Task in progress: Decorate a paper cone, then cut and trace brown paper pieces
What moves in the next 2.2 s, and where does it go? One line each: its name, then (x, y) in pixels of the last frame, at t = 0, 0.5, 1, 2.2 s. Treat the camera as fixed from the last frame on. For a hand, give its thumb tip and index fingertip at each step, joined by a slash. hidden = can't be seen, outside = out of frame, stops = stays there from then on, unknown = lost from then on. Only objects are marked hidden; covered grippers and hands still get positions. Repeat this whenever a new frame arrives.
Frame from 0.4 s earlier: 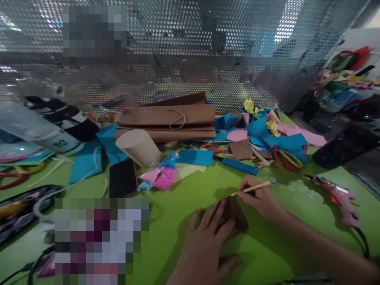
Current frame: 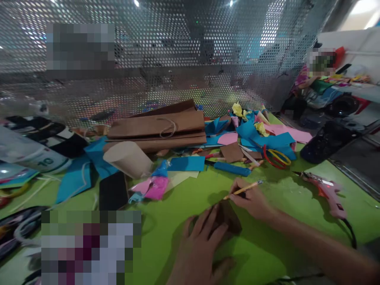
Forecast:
yellow pencil: (243, 190) (244, 189) (246, 189) (247, 199)
left hand: (231, 260)/(227, 224) (236, 262)/(227, 220) (239, 265)/(227, 222) (233, 255)/(226, 221)
right hand: (229, 195)/(233, 198) (230, 195)/(233, 198) (230, 193)/(235, 197) (237, 214)/(243, 215)

